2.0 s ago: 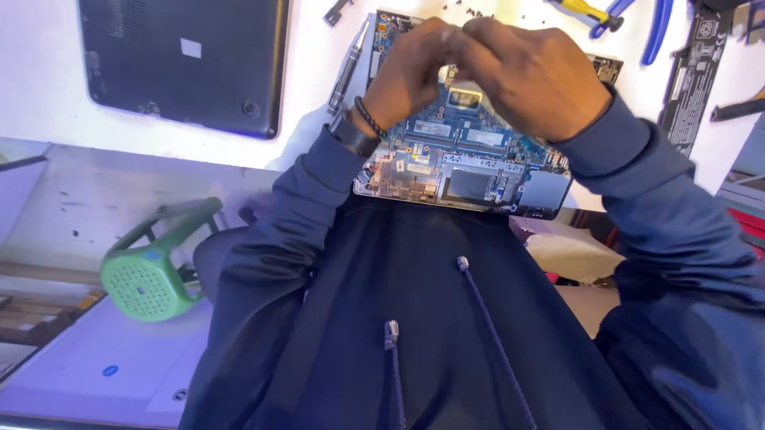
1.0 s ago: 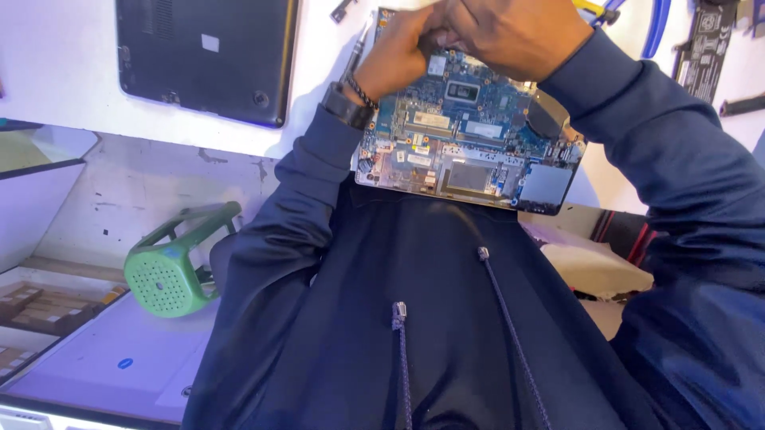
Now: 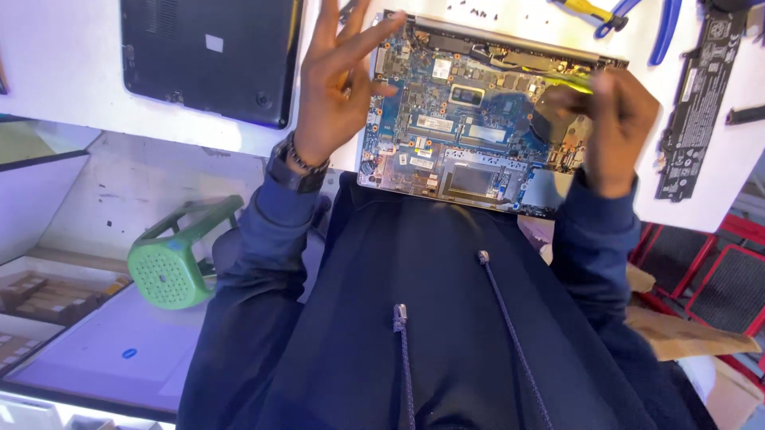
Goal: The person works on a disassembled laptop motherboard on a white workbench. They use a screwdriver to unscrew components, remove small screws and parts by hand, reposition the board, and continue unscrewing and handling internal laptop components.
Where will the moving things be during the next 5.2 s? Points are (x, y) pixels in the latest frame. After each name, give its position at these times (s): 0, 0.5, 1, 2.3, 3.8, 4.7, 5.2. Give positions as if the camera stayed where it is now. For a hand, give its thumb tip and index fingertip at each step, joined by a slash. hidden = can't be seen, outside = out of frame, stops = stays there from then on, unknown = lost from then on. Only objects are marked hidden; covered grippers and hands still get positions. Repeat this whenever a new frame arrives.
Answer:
translucent yellow-green screwdriver: (564, 81) (657, 181) (591, 176) hidden hidden hidden hidden
thin laptop cable with yellow tag: (508, 67) (508, 67) (508, 67) (509, 60) (501, 62) (491, 58) (494, 59)
left hand: (367, 60)/(391, 24) (397, 106)/(432, 84) (485, 96)/(527, 62) (486, 50)/(492, 35) (479, 53)/(489, 45) (469, 56)/(472, 54) (480, 65)/(484, 49)
right hand: (600, 76)/(573, 91) (683, 202)/(678, 186) (574, 165)/(595, 160) (534, 14)/outside (520, 48)/(511, 59) (516, 50)/(504, 55) (521, 53)/(504, 48)

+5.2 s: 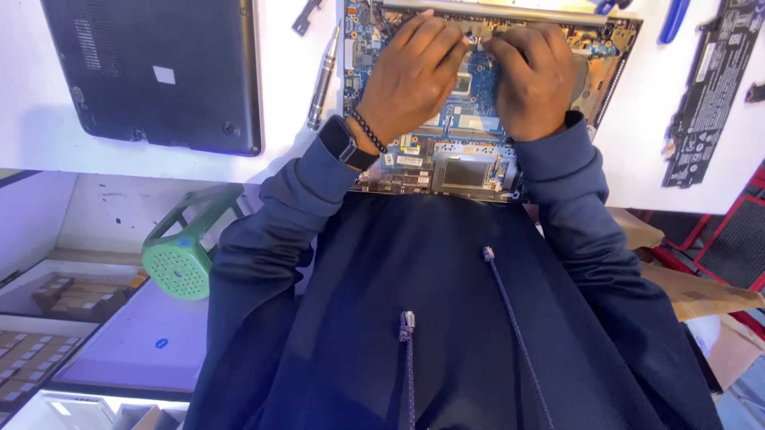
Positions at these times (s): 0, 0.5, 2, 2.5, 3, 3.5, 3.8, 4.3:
thin laptop cable with yellow tag: (480, 42) (482, 34) (486, 24) stops
left hand: (463, 59)/(466, 39) (465, 65)/(469, 37) (459, 66)/(473, 36) (463, 57)/(479, 31) (462, 54)/(475, 27) stops
right hand: (509, 43)/(489, 38) (496, 39)/(488, 32) (488, 22)/(484, 30) (492, 21)/(485, 25) (490, 25)/(487, 33) (488, 27)/(489, 31) (490, 30)/(489, 36) (493, 21)/(487, 34)

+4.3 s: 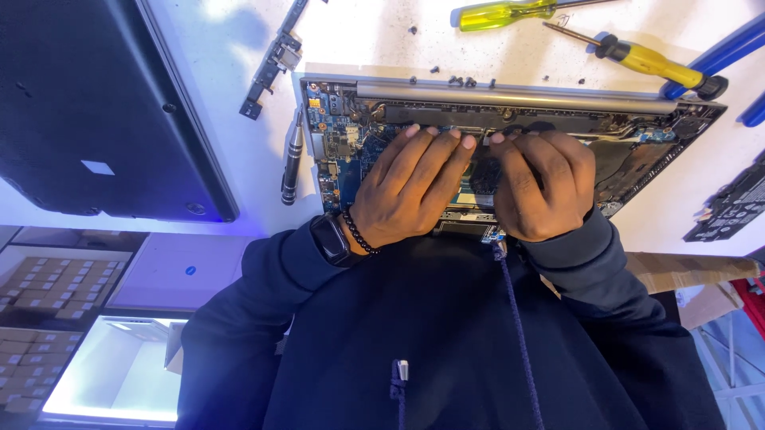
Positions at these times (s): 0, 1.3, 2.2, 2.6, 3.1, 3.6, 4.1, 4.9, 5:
thin laptop cable with yellow tag: (495, 136) (496, 132) (492, 131) (493, 133) (497, 136) (512, 134) stops
left hand: (466, 166)/(473, 139) (450, 164)/(474, 137) (454, 162)/(482, 136) (463, 163)/(484, 135) (463, 155)/(482, 132) (457, 142)/(484, 134) (470, 155)/(488, 134) (474, 162)/(490, 133) (473, 162)/(489, 133)
right hand: (502, 135)/(494, 141) (504, 134)/(496, 143) (506, 150)/(492, 137) (502, 142)/(495, 141) (513, 129)/(510, 131) (516, 153)/(509, 140) stops

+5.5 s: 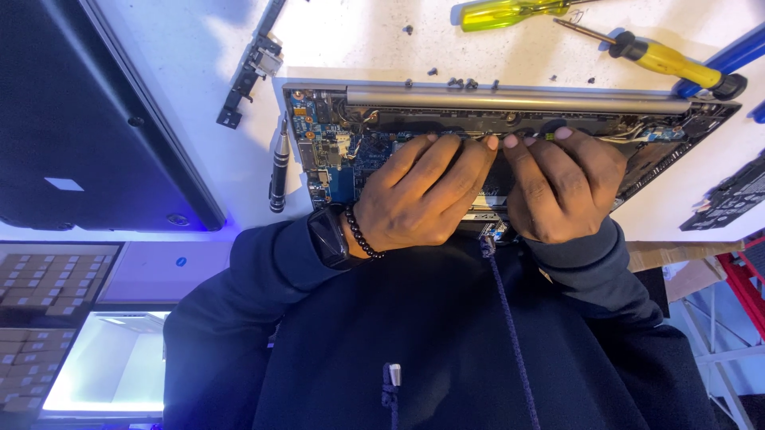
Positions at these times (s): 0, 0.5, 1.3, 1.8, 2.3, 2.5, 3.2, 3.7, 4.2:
thin laptop cable with yellow tag: (524, 137) (525, 137) (526, 138) (526, 140) (501, 140) (499, 143) (492, 138) (489, 139) (498, 138)
left hand: (481, 177)/(496, 140) (478, 176)/(494, 145) (484, 170)/(494, 143) (481, 169)/(499, 143) (448, 181)/(468, 145) (446, 177)/(462, 156) (463, 156)/(454, 141) (465, 162)/(457, 143) (457, 157)/(462, 143)
right hand: (525, 161)/(511, 137) (515, 153)/(508, 145) (524, 167)/(507, 147) (523, 168)/(508, 144) (496, 151)/(492, 144) (501, 154)/(491, 146) (495, 155)/(488, 140) (498, 158)/(485, 138) (482, 164)/(481, 147)

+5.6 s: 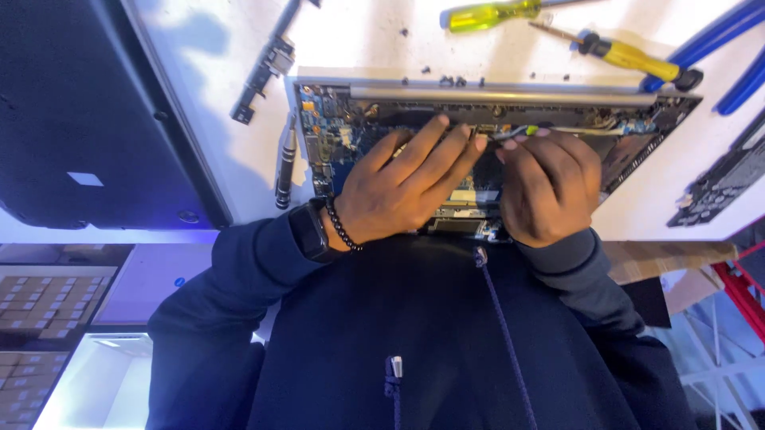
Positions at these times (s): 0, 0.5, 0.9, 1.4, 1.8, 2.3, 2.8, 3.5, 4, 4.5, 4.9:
thin laptop cable with yellow tag: (509, 134) (515, 126) (515, 126) (513, 127) (510, 126) (510, 126) (506, 127) (513, 134) (514, 127) (522, 158) (518, 147)
left hand: (457, 162)/(473, 137) (461, 163)/(484, 137) (458, 161)/(486, 137) (462, 160)/(484, 132) (459, 160)/(479, 133) (462, 165)/(481, 136) (467, 158)/(483, 129) (468, 159)/(474, 140) (493, 178)/(502, 132) (491, 185)/(508, 166) (511, 180)/(499, 148)
right hand: (501, 146)/(506, 140) (507, 130)/(503, 134) (510, 141)/(494, 135) (507, 139)/(495, 136) (505, 149)/(493, 131) (497, 149)/(494, 129) (499, 147)/(492, 131) (511, 166)/(496, 139) (651, 263)/(705, 265) (569, 263)/(617, 250) (513, 262)/(604, 259)

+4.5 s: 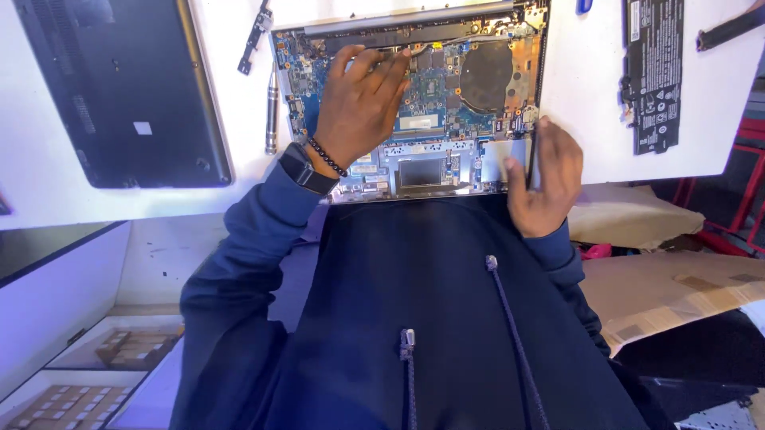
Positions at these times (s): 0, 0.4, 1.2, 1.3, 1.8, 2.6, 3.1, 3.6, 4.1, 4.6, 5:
left hand: (410, 84)/(409, 52) (427, 82)/(408, 55) (348, 143)/(323, 112) (349, 145)/(325, 115) (337, 156)/(332, 134) (321, 158)/(315, 140) (423, 107)/(434, 81) (451, 76)/(452, 55) stops
right hand: (510, 158)/(540, 124) (476, 198)/(532, 136) (530, 131)/(553, 104) (517, 127)/(538, 102) (528, 113)/(546, 103) (486, 61)/(487, 65) (500, 52)/(478, 46) (481, 38)/(470, 49) (465, 26)/(453, 42) (459, 32)/(453, 38) (482, 29)/(469, 40)

